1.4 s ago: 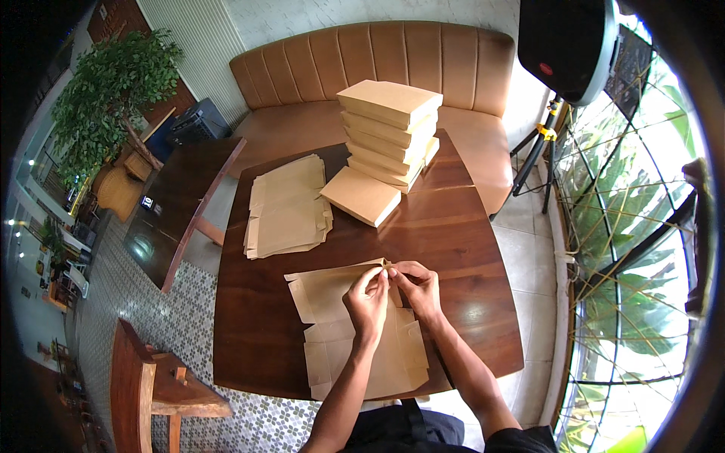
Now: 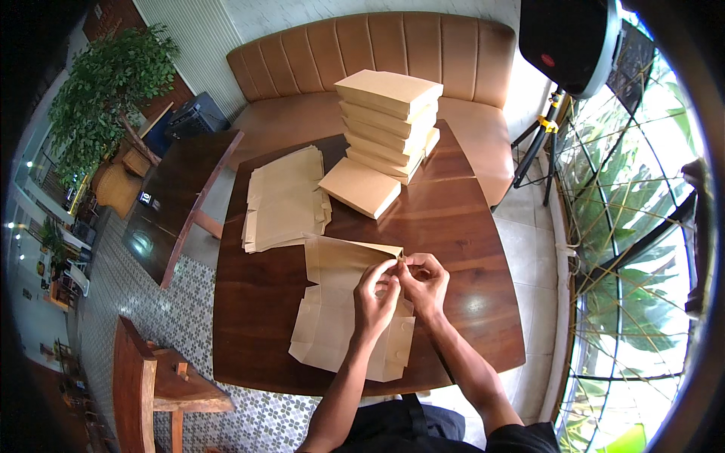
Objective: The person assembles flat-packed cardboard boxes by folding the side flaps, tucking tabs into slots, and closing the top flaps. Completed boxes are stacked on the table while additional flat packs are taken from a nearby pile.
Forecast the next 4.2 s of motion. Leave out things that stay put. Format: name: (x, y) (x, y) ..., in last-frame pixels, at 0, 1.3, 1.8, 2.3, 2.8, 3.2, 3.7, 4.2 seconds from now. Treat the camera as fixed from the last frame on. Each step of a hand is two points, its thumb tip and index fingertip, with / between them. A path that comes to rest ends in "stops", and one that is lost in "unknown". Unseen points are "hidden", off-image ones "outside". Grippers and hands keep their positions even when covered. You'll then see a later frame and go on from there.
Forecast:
brown cardboard box: (349, 308) (348, 309) (341, 312) (335, 309) (347, 306) (352, 331) (343, 348) (346, 330)
left hand: (396, 280)/(395, 259) (400, 275)/(394, 255) (388, 263)/(382, 254) (389, 268)/(387, 263) (311, 261)/(301, 251) (315, 279)/(314, 274) (305, 291)/(306, 284) (302, 285)/(305, 280)
right hand: (401, 265)/(406, 263) (400, 261)/(401, 259) (392, 272)/(388, 263) (397, 262)/(393, 253) (408, 259)/(403, 254) (397, 273)/(382, 258) (329, 274)/(313, 269) (318, 272)/(315, 261)

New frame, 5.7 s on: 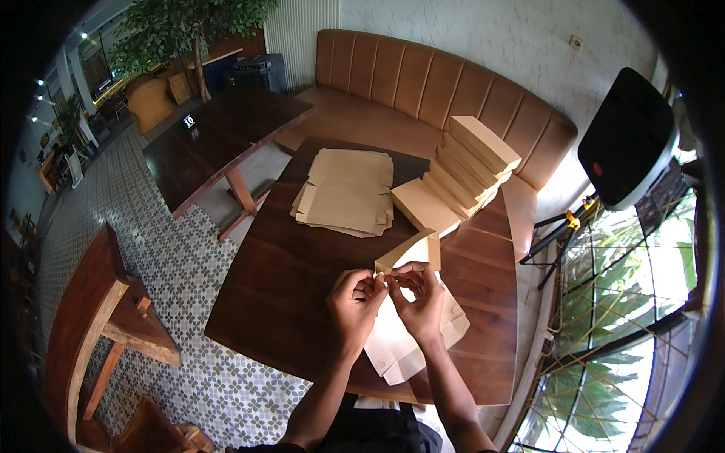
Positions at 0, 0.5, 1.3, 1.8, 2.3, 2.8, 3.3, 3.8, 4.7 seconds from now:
brown cardboard box: (403, 319) (402, 317) (404, 313) (405, 315) (407, 308) stops
left hand: (383, 281)/(375, 276) (382, 283)/(373, 276) (382, 278)/(380, 276) (378, 282)/(374, 279) (377, 284)/(373, 279) (375, 283)/(369, 278) (374, 284)/(365, 281) (367, 292)/(363, 289) (367, 295)/(360, 290)
right hand: (388, 280)/(400, 270) (386, 282)/(396, 269) (391, 274)/(397, 265) (388, 283)/(386, 273) (384, 281)/(386, 273) (386, 283)/(382, 279) (383, 281)/(382, 276) (373, 291)/(372, 285) (378, 293)/(370, 284)

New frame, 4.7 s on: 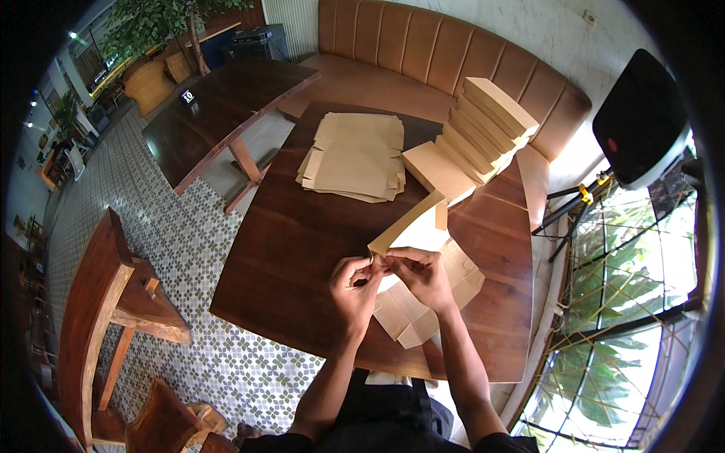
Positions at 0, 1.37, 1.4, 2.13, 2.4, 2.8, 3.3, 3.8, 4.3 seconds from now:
brown cardboard box: (421, 279) (424, 279) (424, 278) (416, 275) (419, 280) (418, 285) (412, 289) (400, 295) (372, 304)
left hand: (379, 265)/(371, 260) (382, 263)/(377, 260) (381, 262)/(374, 259) (367, 250)/(361, 244) (368, 243)/(359, 246) (361, 242)/(354, 245) (364, 245)/(358, 243) (369, 236)/(366, 230) (414, 250)/(416, 246)
right hand: (390, 262)/(382, 253) (387, 255)/(381, 251) (386, 255)/(381, 251) (370, 247)/(370, 245) (370, 244)/(369, 243) (367, 247)/(363, 244) (369, 241)/(371, 237) (397, 233)/(395, 217) (426, 263)/(427, 247)

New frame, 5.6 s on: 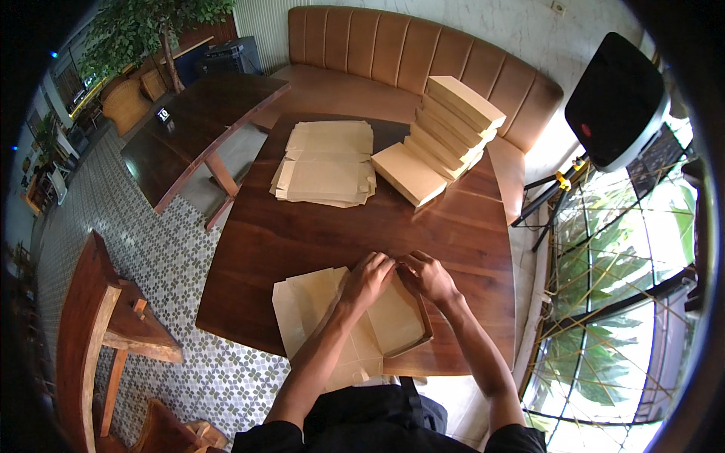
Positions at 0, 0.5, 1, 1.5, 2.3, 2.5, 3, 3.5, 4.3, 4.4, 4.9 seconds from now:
brown cardboard box: (353, 322) (363, 321) (381, 306) (385, 306) (389, 300) (388, 297) (391, 320) (393, 329) stops
left hand: (390, 270)/(391, 262) (359, 262)/(356, 247) (325, 273)/(311, 253) (360, 268)/(354, 254) (323, 320)/(309, 315) (324, 301)/(326, 289) (389, 252)/(394, 246) (393, 267)/(402, 259) (387, 271)/(400, 267) stops
right hand: (403, 270)/(401, 261) (418, 264)/(415, 257) (430, 274)/(432, 258) (379, 269)/(384, 249) (403, 309)/(402, 295) (389, 291)/(386, 275) (401, 263)/(403, 251) (406, 260)/(405, 269) (402, 265)/(400, 272) stops

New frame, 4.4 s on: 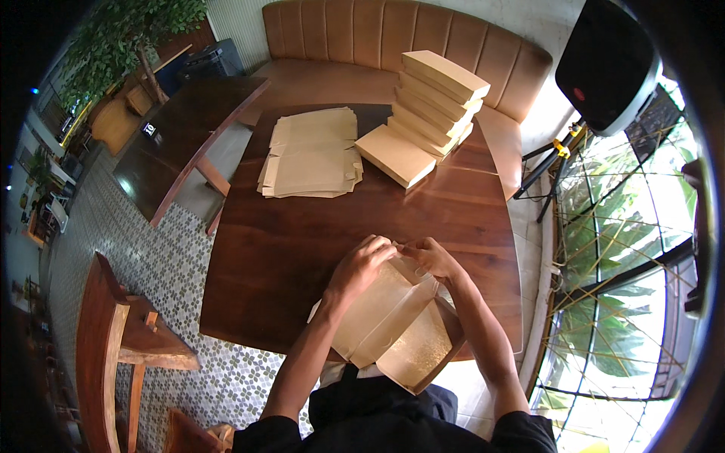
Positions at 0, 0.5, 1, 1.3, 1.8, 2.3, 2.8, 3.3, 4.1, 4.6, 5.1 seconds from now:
brown cardboard box: (391, 319) (390, 320) (391, 320) (391, 320) (392, 318) (391, 316) (391, 296) (387, 287) (388, 303) (388, 302) (400, 316)
left hand: (382, 258)/(393, 253) (387, 255)/(390, 250) (389, 256)/(394, 250) (391, 254)/(393, 247) (388, 249)/(391, 241) (386, 251)/(386, 246) (359, 254)/(356, 238) (349, 245)/(342, 236) (374, 247)/(375, 243) (352, 256)/(350, 249) (366, 281)/(364, 270)
right hand: (396, 251)/(396, 256) (397, 253)/(396, 254) (400, 252)/(398, 254) (399, 250)/(397, 254) (400, 255)/(399, 253) (398, 258)/(395, 247) (423, 241)/(427, 235) (446, 271)/(451, 255) (409, 240)/(404, 231) (404, 248)/(405, 253) (389, 245)/(391, 266)

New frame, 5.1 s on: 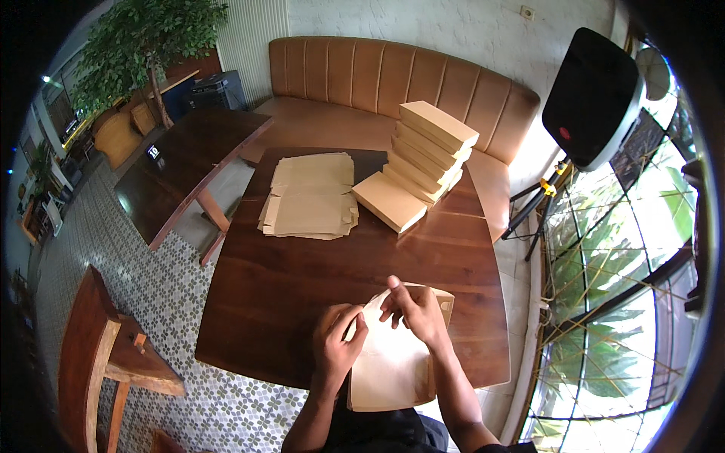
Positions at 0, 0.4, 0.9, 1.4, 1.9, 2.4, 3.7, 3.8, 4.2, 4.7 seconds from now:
brown cardboard box: (392, 349) (393, 352) (397, 352) (397, 350) (398, 349) (401, 350) (384, 329) (384, 328) (381, 332) (372, 335)
left hand: (361, 317)/(360, 307) (355, 314)/(354, 313) (366, 319)/(362, 317) (366, 321)/(361, 320) (366, 321)/(360, 320) (367, 323)/(362, 321) (330, 305)/(325, 300) (329, 307)/(324, 301) (401, 303)/(391, 312) (417, 320)/(404, 322)
right hand: (383, 285)/(384, 304) (383, 310)/(382, 303) (378, 315)/(376, 313) (376, 314)/(373, 313) (376, 320)/(372, 314) (373, 321)/(371, 317) (454, 314)/(457, 307) (451, 316)/(454, 311) (429, 311)/(431, 310) (421, 322)/(420, 319)

